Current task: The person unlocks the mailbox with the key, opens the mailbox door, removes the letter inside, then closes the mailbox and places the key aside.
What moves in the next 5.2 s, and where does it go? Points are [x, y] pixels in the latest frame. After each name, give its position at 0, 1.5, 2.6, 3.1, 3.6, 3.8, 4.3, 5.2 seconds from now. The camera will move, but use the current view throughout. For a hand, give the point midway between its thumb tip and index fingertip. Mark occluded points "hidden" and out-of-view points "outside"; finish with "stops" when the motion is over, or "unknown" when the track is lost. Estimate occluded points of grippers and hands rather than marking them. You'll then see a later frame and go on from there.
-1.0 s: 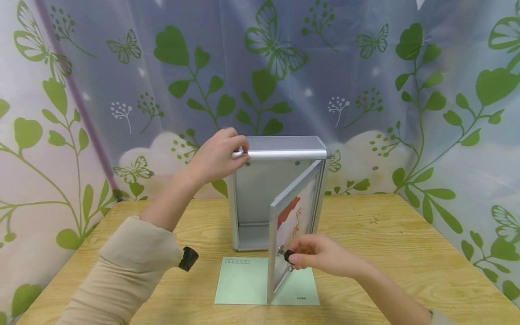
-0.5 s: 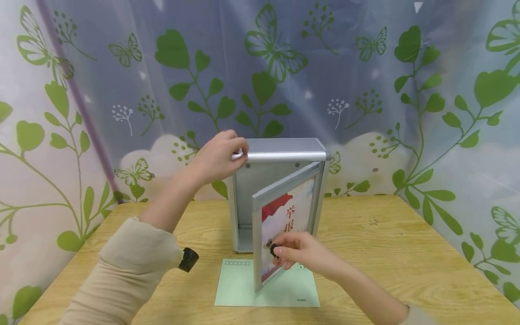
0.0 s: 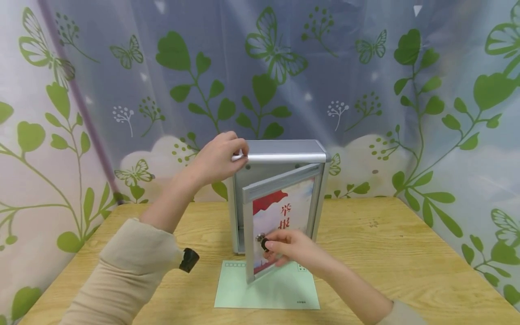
mailbox door with red Chinese lettering: [281, 221] [277, 211] stops
keys with black heads: [264, 244] [251, 217] stops
right hand: [263, 239] [249, 220] [248, 218] [248, 218] [249, 217] [248, 219] [248, 218] [245, 215]

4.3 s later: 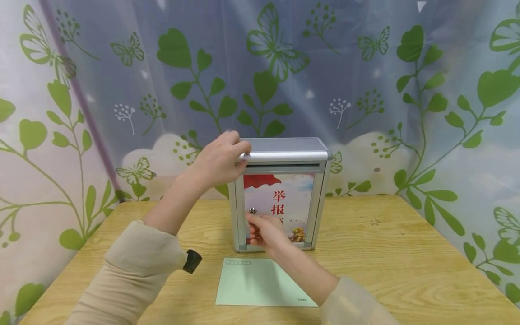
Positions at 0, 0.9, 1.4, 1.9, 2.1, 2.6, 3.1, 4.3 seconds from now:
keys with black heads: [251, 216] [249, 216] [248, 217] [249, 223] [250, 225] [252, 224] [281, 237] hidden
right hand: [249, 216] [247, 213] [247, 213] [247, 219] [247, 220] [248, 224] [276, 233] unknown

